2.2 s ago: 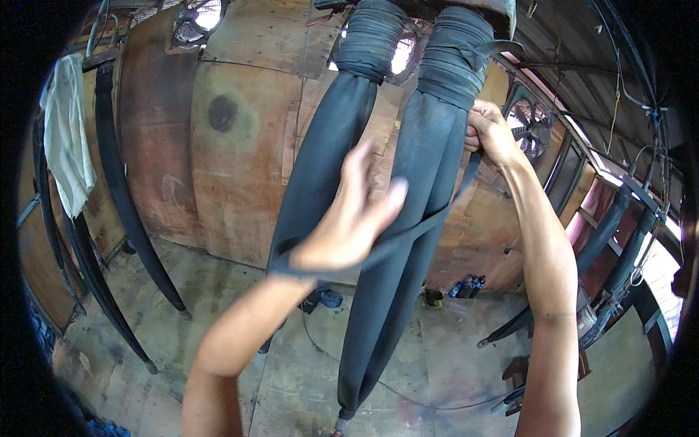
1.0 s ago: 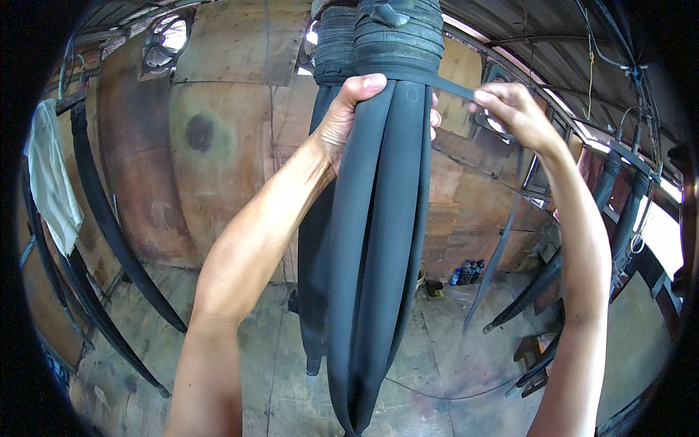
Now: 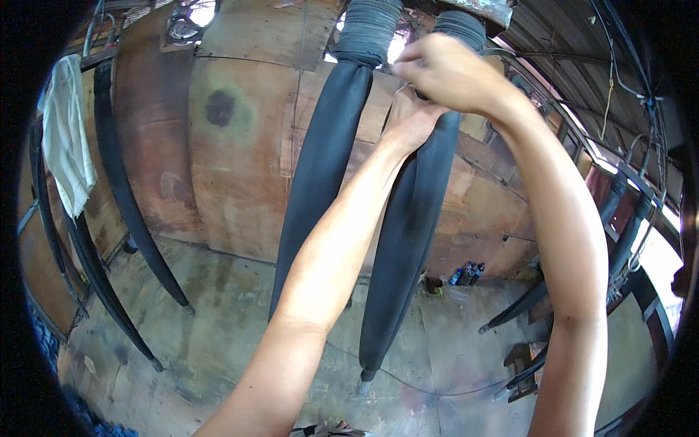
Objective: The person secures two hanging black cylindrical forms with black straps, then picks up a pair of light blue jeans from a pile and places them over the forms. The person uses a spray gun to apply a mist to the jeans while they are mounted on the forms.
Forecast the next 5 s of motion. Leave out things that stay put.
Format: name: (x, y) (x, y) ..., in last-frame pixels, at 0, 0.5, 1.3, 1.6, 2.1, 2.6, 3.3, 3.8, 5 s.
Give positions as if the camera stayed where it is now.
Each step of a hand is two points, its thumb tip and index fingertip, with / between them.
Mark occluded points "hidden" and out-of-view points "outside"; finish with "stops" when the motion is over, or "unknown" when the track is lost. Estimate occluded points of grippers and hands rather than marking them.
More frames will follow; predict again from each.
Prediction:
black rubber strap: (402, 74) (409, 124) (585, 134) (557, 148) (445, 82) (453, 84) (439, 88) (424, 93) (428, 159)
black cylindrical leg form: (410, 235) (427, 243) (406, 238) (411, 231) (417, 220) (416, 224) (434, 233) (414, 235) (433, 221)
left hand: (458, 97)/(452, 87) (468, 104)/(432, 78) (453, 106)/(426, 98) (458, 109)/(439, 119) (448, 84)/(463, 112) (449, 83)/(465, 95) (461, 106)/(437, 89) (448, 96)/(427, 82) (462, 95)/(426, 72)
right hand: (406, 69)/(409, 70) (410, 82)/(427, 84) (597, 137)/(603, 174) (570, 156)/(571, 179) (439, 101)/(432, 103) (432, 91)/(429, 87) (411, 101)/(423, 100) (422, 103)/(439, 97) (444, 92)/(452, 86)

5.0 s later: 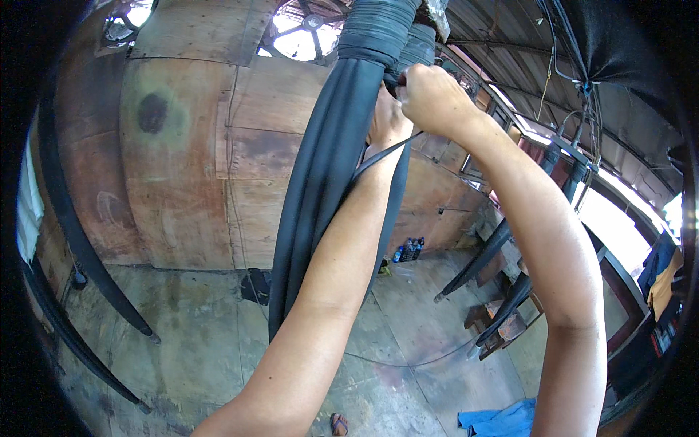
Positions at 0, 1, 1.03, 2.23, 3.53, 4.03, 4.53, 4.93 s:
black rubber strap: (393, 147) (447, 99) (443, 96) (368, 94) (483, 109) (417, 90) (409, 86) (397, 78)
black cylindrical leg form: (394, 202) (391, 220) (393, 219) (397, 213) (370, 209) (400, 200) (391, 209) (393, 204)
left hand: (419, 89)/(384, 68) (424, 94)/(424, 108) (425, 92)/(427, 111) (440, 88)/(428, 73) (421, 90)/(397, 92) (419, 65)/(427, 102) (418, 70)/(428, 90) (427, 86)/(404, 74)
right hand: (410, 89)/(414, 83) (469, 109)/(471, 124) (457, 105)/(459, 119) (371, 73)/(387, 65) (548, 149)/(551, 168) (419, 97)/(420, 108) (377, 94)/(374, 91) (416, 63)/(413, 77)

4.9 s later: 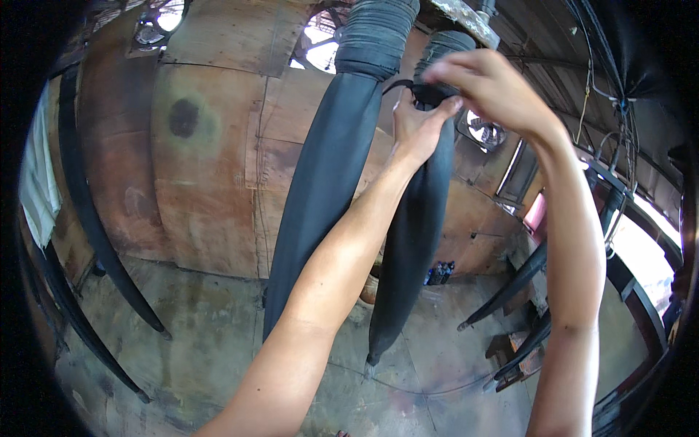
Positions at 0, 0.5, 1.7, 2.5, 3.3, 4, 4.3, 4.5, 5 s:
black rubber strap: (421, 92) (407, 108) (495, 115) (424, 88) (435, 88) (422, 92) (418, 88) (415, 88) (438, 94)
left hand: (457, 103)/(433, 89) (444, 112)/(414, 91) (442, 91)/(423, 89) (423, 74)/(449, 111) (454, 92)/(451, 92) (450, 103)/(422, 84) (449, 97)/(421, 80) (443, 96)/(420, 81) (457, 98)/(435, 88)
right hand: (442, 74)/(439, 91) (403, 94)/(410, 98) (568, 155)/(572, 165) (424, 122)/(422, 120) (432, 55)/(447, 59) (408, 77)/(411, 58) (413, 68)/(425, 61) (426, 83)/(436, 76) (460, 85)/(465, 101)

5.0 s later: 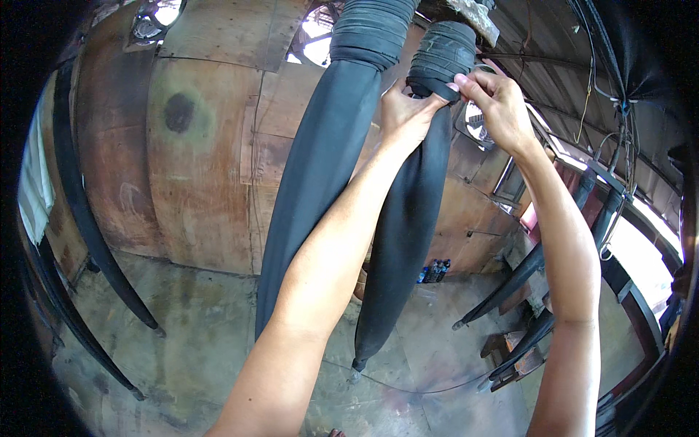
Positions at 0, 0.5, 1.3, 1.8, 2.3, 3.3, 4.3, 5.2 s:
black cylindrical leg form: (404, 235) (398, 230) (397, 236) (402, 238) (397, 232) (397, 245) (364, 231) (266, 291)
black cylindrical leg form: (311, 191) (311, 191) (311, 191) (311, 191) (311, 191) (303, 240) (281, 227) (344, 271)
left hand: (455, 92)/(432, 82) (439, 88)/(434, 85) (438, 77)/(441, 90) (444, 79)/(446, 90) (420, 76)/(435, 83) (334, 209)/(296, 171) (285, 295)/(257, 278) (330, 297)/(276, 258)
right hand: (458, 78)/(464, 96) (457, 78)/(461, 97) (469, 74)/(477, 71) (473, 85)/(476, 78) (464, 100)/(466, 94) (427, 211)/(418, 198) (376, 278)/(366, 276) (342, 365)/(378, 333)

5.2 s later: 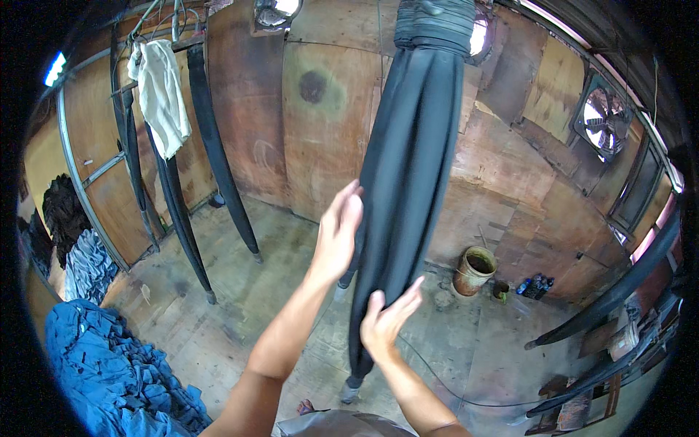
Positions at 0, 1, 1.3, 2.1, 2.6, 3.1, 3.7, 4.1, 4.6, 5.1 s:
black cylindrical leg form: (356, 235) (355, 177) (368, 178) (177, 218) stops
black cylindrical leg form: (402, 208) (441, 194) (446, 188) (222, 189) stops
light blue jeans: hidden hidden hidden hidden hidden hidden hidden outside (312, 415) (340, 406)
left hand: (370, 209)/(348, 181) (361, 189)/(356, 176) (372, 194)/(365, 180) outside outside unknown
right hand: (376, 294)/(420, 280) (419, 280)/(438, 254) (420, 276)/(440, 253) (392, 412)/(394, 416) (345, 372)/(346, 374) (307, 359)/(310, 363) (227, 381)/(231, 385) (211, 388)/(209, 371) (350, 401)/(349, 400) (358, 424)/(361, 426)

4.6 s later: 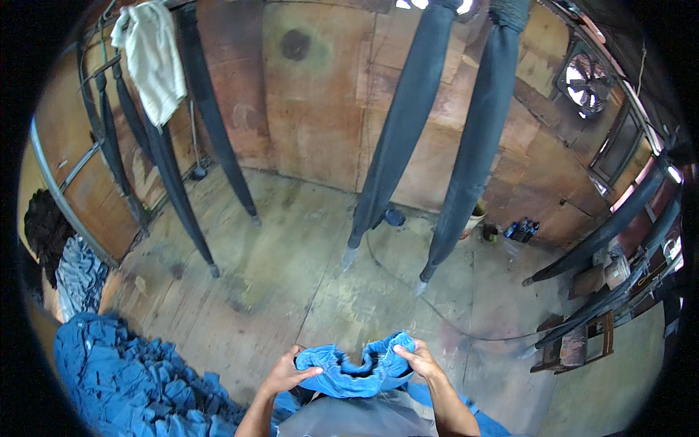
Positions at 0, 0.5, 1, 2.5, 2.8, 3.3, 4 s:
light blue jeans: (355, 374) (371, 360) (336, 375) (368, 308) (343, 277) (398, 232) (458, 111)
left hand: (317, 370)/(309, 359) (345, 361)/(338, 371) (303, 377)/(299, 380) (339, 287)/(336, 287) (308, 241)/(307, 247) (361, 168)/(354, 179) (456, 42)/(451, 25)
right hand: (392, 350)/(389, 350) (395, 375)/(395, 377) (364, 396)/(370, 391) (408, 292)/(410, 293) (392, 273)/(390, 276) (469, 215)/(464, 221) (541, 62)/(541, 64)

